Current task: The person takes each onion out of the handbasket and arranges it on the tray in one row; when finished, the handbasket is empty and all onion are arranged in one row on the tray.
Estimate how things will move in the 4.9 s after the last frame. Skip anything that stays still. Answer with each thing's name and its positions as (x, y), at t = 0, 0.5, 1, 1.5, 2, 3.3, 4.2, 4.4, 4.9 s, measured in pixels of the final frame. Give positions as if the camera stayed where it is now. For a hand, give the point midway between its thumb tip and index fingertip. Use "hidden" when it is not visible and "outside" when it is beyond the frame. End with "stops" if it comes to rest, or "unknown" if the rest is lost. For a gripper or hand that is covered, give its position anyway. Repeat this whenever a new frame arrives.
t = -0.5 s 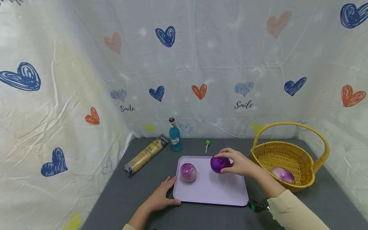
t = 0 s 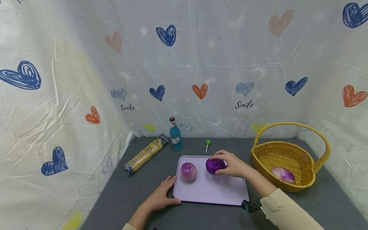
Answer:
dark purple onion: (216, 166) (213, 168) (210, 172) stops
right hand: (212, 167) (209, 169) (207, 174) (205, 173) (207, 174) (223, 163) (247, 162) (253, 162) (270, 165)

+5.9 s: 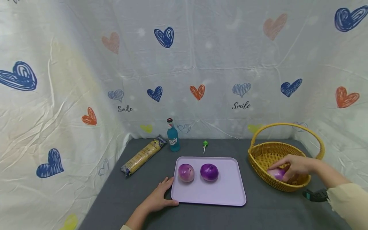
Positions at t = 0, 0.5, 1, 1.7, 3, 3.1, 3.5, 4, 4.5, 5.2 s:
pale purple onion: (278, 174) (279, 168) (275, 161) (266, 158) (242, 160) (240, 161) (235, 163) (231, 171) stops
right hand: (275, 174) (277, 168) (272, 160) (264, 158) (240, 161) (239, 161) (233, 164) (229, 170) (228, 172) (227, 173)

